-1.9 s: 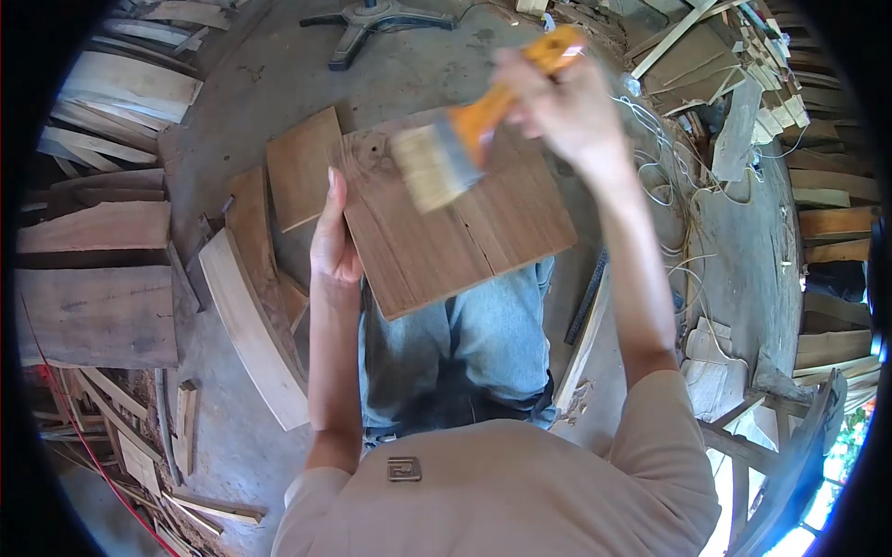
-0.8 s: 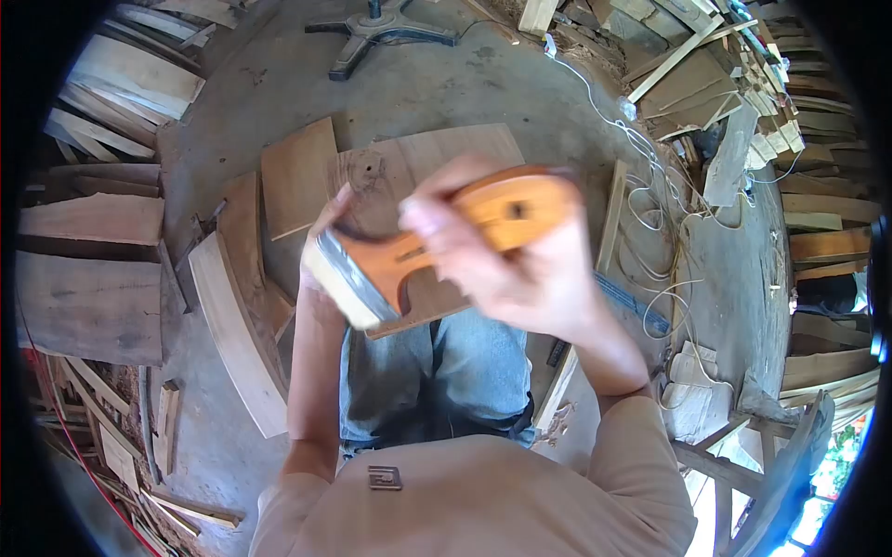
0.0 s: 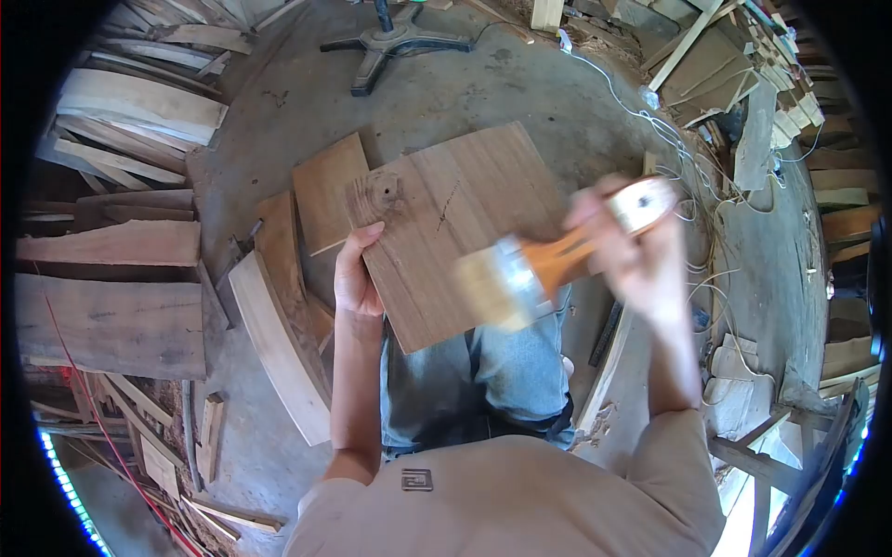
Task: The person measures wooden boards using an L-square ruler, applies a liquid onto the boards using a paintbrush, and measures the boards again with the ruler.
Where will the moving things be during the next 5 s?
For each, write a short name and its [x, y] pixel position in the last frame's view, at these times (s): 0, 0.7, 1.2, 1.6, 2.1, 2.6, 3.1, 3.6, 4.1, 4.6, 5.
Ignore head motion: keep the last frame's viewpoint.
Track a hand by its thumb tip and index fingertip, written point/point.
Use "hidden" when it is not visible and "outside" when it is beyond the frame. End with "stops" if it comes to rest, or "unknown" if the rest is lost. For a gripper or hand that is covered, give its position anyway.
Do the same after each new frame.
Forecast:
orange-handled paintbrush: [551, 260] [594, 160] [464, 170] [650, 154] [585, 171] [570, 200] [507, 251] [343, 221] [238, 191] [301, 137] [414, 152]
short brown board with a knot and groove: [457, 230] [469, 235] [476, 240] [476, 223] [494, 262] [481, 258] [479, 264] [472, 250] stops
left hand: [374, 225]/[399, 200] [374, 220]/[400, 197] [378, 225]/[402, 195] [377, 275]/[360, 145] [404, 354]/[459, 350] [362, 312]/[410, 296] [483, 275]/[530, 240] [288, 178]/[347, 186] [262, 166]/[252, 196] [321, 119]/[310, 141] [402, 107]/[415, 132]
right hand: [585, 211]/[586, 216] [600, 111]/[613, 134] [499, 102]/[496, 120] [640, 134]/[630, 128] [621, 203]/[611, 198] [570, 215]/[566, 210] [516, 307]/[476, 282] [537, 235]/[566, 188] [540, 240]/[565, 189] [544, 247]/[568, 190] [542, 249]/[565, 187]

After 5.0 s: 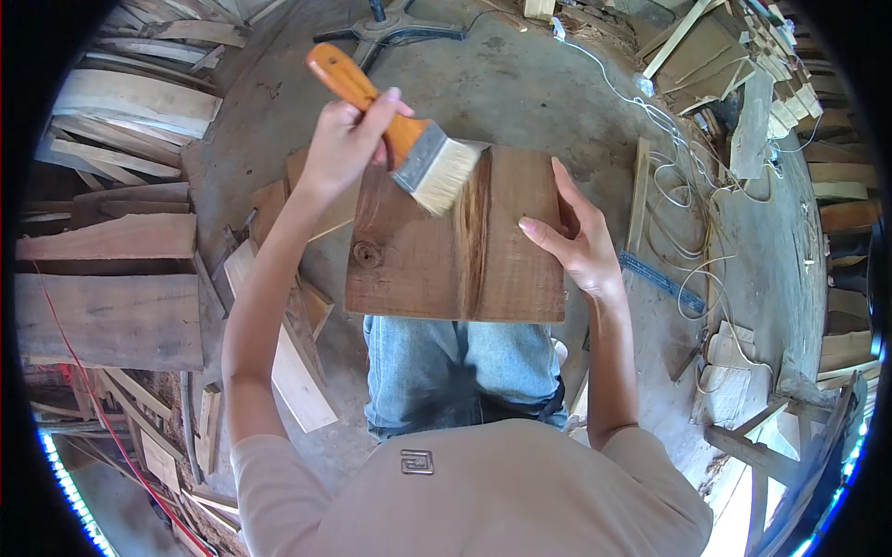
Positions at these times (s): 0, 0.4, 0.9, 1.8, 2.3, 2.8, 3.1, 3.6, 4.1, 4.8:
orange-handled paintbrush: [397, 132] [379, 109] [371, 93] [357, 107] [322, 176] hidden hidden hidden hidden [336, 201]
black L-square ruler: [624, 259] [624, 259] [624, 259] [624, 259] [624, 259] [624, 259] [624, 259] [624, 259] [615, 239] [547, 179]
left hand: [384, 89]/[398, 114] [377, 61]/[394, 86] [363, 55]/[386, 79] [367, 108]/[369, 103] [298, 185]/[321, 179] [383, 176]/[387, 148] [380, 183]/[376, 160] [370, 202]/[361, 157] [366, 194]/[366, 160] [371, 181]/[375, 158]
right hand: [525, 225]/[549, 165] [522, 223]/[549, 165] [533, 213]/[552, 169] [538, 250]/[555, 183] [546, 248]/[558, 184] [592, 222]/[571, 195] [587, 292]/[612, 297] [594, 316]/[606, 318] [590, 281]/[603, 288] [614, 283]/[616, 243]

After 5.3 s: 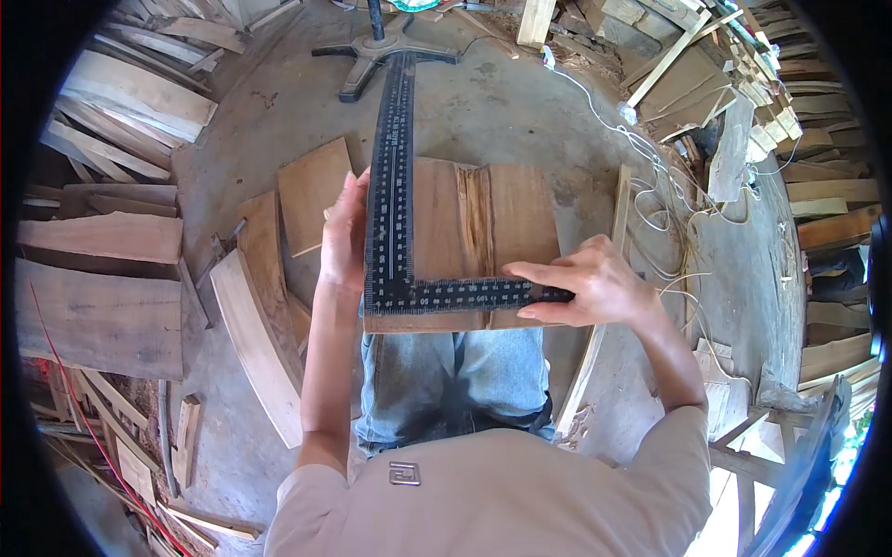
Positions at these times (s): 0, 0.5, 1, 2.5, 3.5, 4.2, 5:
short brown board with a knot and groove: [460, 244] [464, 245] [463, 244] [464, 246] [443, 211] [598, 242] [592, 320]
black L-square ruler: [387, 295] [391, 308] [393, 311] [397, 314] [329, 298] [236, 334] [252, 321]
left hand: [348, 176]/[387, 171] [368, 172]/[389, 172] [370, 173]/[386, 170] [369, 175]/[383, 165] [313, 194]/[334, 177] [193, 277]/[186, 248] [211, 255]/[206, 224]
right hand: [536, 310]/[517, 266] [529, 326]/[507, 277] [529, 341]/[507, 279] [524, 342]/[509, 285] [499, 131]/[490, 143] [617, 246]/[619, 254] [603, 346]/[599, 348]

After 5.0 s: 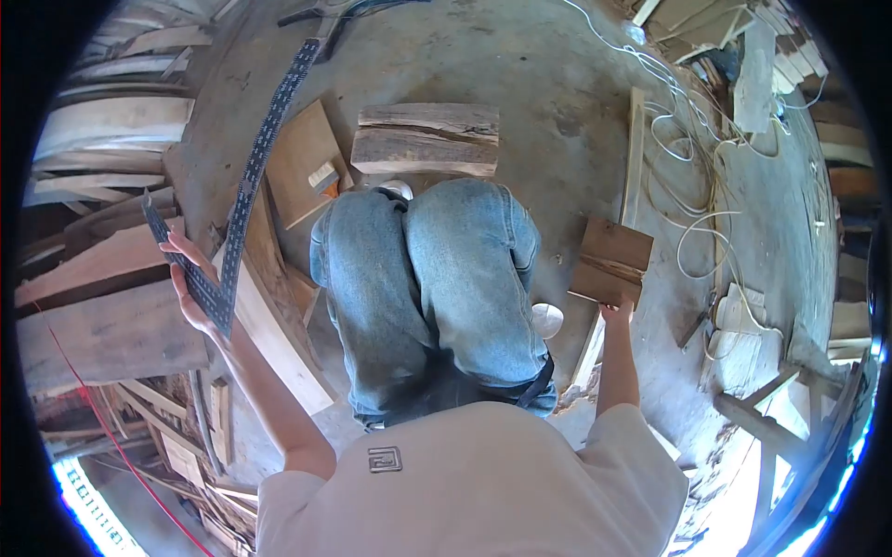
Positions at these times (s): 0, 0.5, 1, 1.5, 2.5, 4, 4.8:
short brown board with a knot and groove: [610, 262] [583, 267] stops
black L-square ruler: [222, 320] [237, 305] [247, 303] [250, 301] [273, 286] [542, 261] [533, 301]
left hand: [175, 270]/[165, 243] [179, 260]/[166, 238] [187, 259]/[177, 231] [192, 254]/[181, 232] [203, 238]/[203, 204] [314, 401]/[325, 393] [278, 412]/[282, 397]
right hand: [623, 292]/[619, 293] [616, 226]/[615, 199] outside/[413, 421] outside/[434, 355] [283, 325]/[268, 287] [614, 268]/[613, 254] [594, 270]/[601, 253]

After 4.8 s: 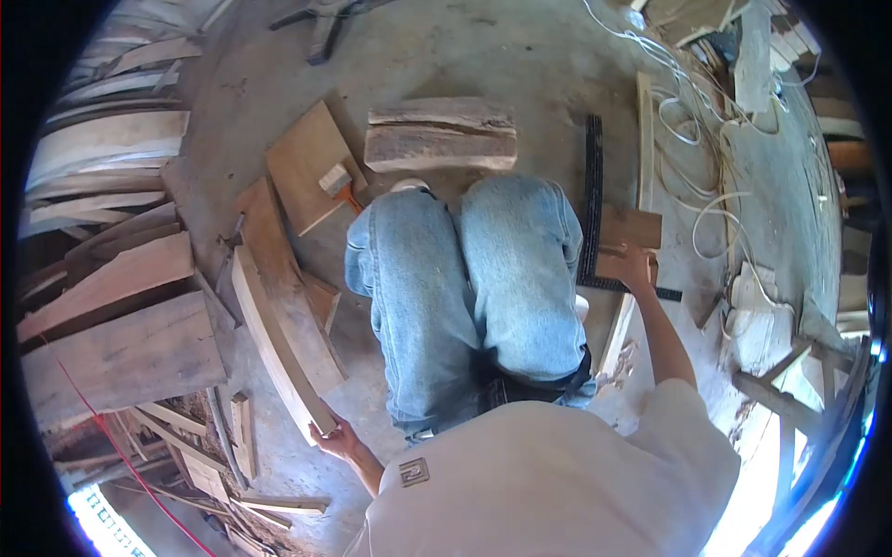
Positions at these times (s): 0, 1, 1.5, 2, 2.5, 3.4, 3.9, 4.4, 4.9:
orange-handled paintbrush: [343, 192] [343, 192] [343, 192] [343, 192] [337, 195] [155, 364] [308, 247] [323, 271] [320, 278]
long pale wooden board: [276, 348] [372, 178] [405, 243] [445, 242] [459, 258] [440, 224] [414, 220] [381, 245] [406, 228]
left hand: [307, 426]/[310, 409] [233, 387]/[243, 337] [211, 328]/[231, 294] [365, 294]/[356, 277] [359, 204]/[343, 201] [174, 359]/[183, 348] [354, 268]/[349, 280] [370, 295]/[359, 289] [200, 292]/[209, 281]
right hand: [616, 258]/[622, 240] [686, 53]/[600, 15] [701, 223]/[670, 173] [706, 241]/[676, 198] [715, 241]/[684, 202] [694, 187]/[666, 156] [675, 173]/[654, 154] [422, 258]/[353, 236] [413, 280]/[359, 257]

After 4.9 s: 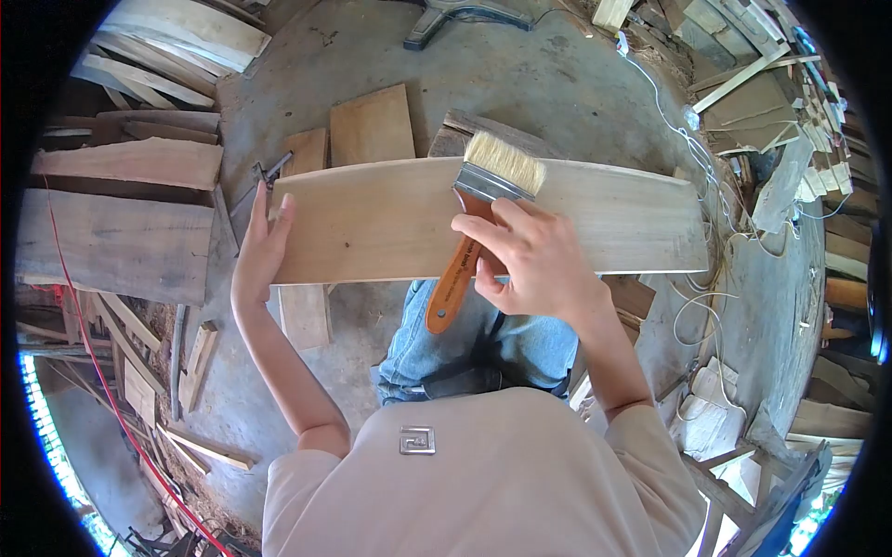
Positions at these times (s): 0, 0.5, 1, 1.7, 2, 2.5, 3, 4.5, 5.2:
orange-handled paintbrush: [477, 220] [345, 225] [470, 170] [640, 73] [256, 160] [584, 150] [726, 116] [343, 254] [772, 256]
long pale wooden board: [488, 220] [497, 223] [509, 219] [497, 219] [487, 220] [482, 221] [501, 224] [505, 218] [513, 220]
left hand: [278, 194]/[278, 190] [259, 204]/[278, 212] [287, 209]/[293, 219] [255, 200]/[286, 207] [238, 217]/[263, 199] [243, 214]/[287, 201] [243, 224]/[283, 204] [236, 221]/[262, 200] [289, 215]/[290, 205]
right hand: [495, 259]/[467, 224] [367, 219]/[376, 184] [432, 130]/[437, 153] [667, 39]/[649, 44] [265, 132]/[276, 144] [603, 118]/[599, 132] [731, 100]/[719, 113] [295, 194]/[332, 217] [761, 232]/[764, 246]

